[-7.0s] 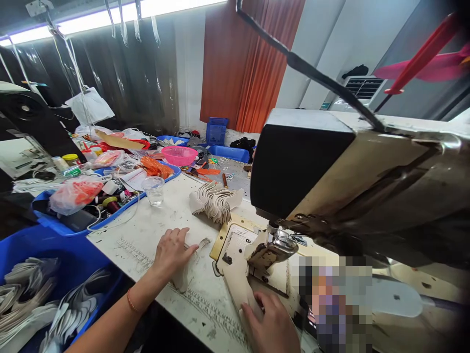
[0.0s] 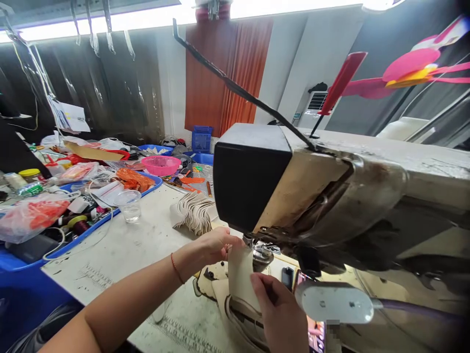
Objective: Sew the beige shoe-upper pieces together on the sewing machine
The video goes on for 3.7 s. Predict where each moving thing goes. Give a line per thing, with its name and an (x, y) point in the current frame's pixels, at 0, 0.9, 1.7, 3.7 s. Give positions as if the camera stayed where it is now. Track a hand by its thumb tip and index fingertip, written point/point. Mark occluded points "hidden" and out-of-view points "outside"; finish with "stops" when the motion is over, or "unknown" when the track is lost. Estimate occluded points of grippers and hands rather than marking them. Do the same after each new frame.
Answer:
left hand: (245, 247)/(237, 245) (247, 248)/(242, 245) (246, 248)/(242, 245) (250, 269)/(244, 260)

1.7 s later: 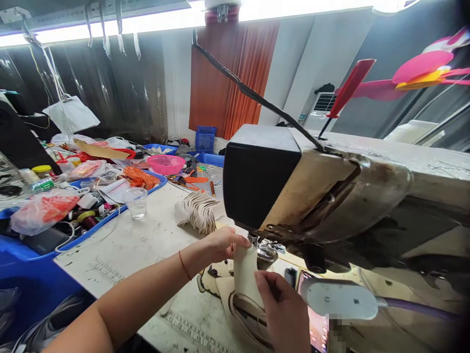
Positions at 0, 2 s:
beige shoe-upper piece: (246, 276) (246, 266)
left hand: (250, 246)/(246, 243) (254, 267)/(248, 258)

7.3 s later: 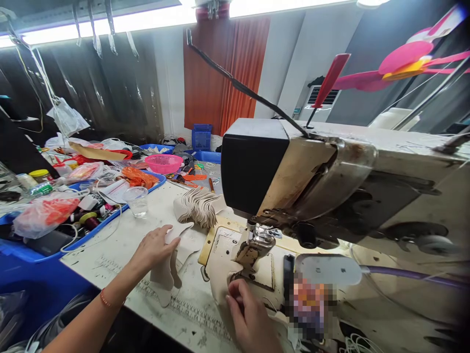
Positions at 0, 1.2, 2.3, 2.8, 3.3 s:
beige shoe-upper piece: (222, 276) (233, 268) hidden hidden hidden
beige shoe-upper piece: (172, 241) (203, 259) (215, 292) (220, 282) (227, 272)
left hand: (177, 237)/(172, 226) (207, 268)/(198, 235) (220, 264)/(213, 260) (224, 264)/(217, 259) (234, 253)/(226, 249)
right hand: (230, 294)/(228, 298) (225, 280)/(223, 281) unknown

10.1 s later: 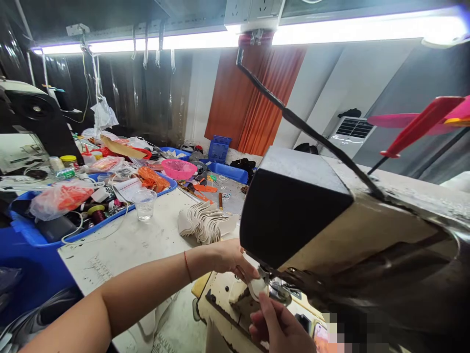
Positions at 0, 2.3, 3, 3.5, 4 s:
beige shoe-upper piece: (256, 287) (227, 323) (219, 308) (224, 302) (225, 327)
left hand: (259, 282)/(256, 271) (211, 303)/(216, 293) (218, 327)/(217, 310) (220, 315)/(223, 295) (195, 281)/(196, 254)
right hand: (258, 290)/(258, 302) outside/(229, 344) (223, 336)/(229, 329) (223, 324)/(232, 307) outside

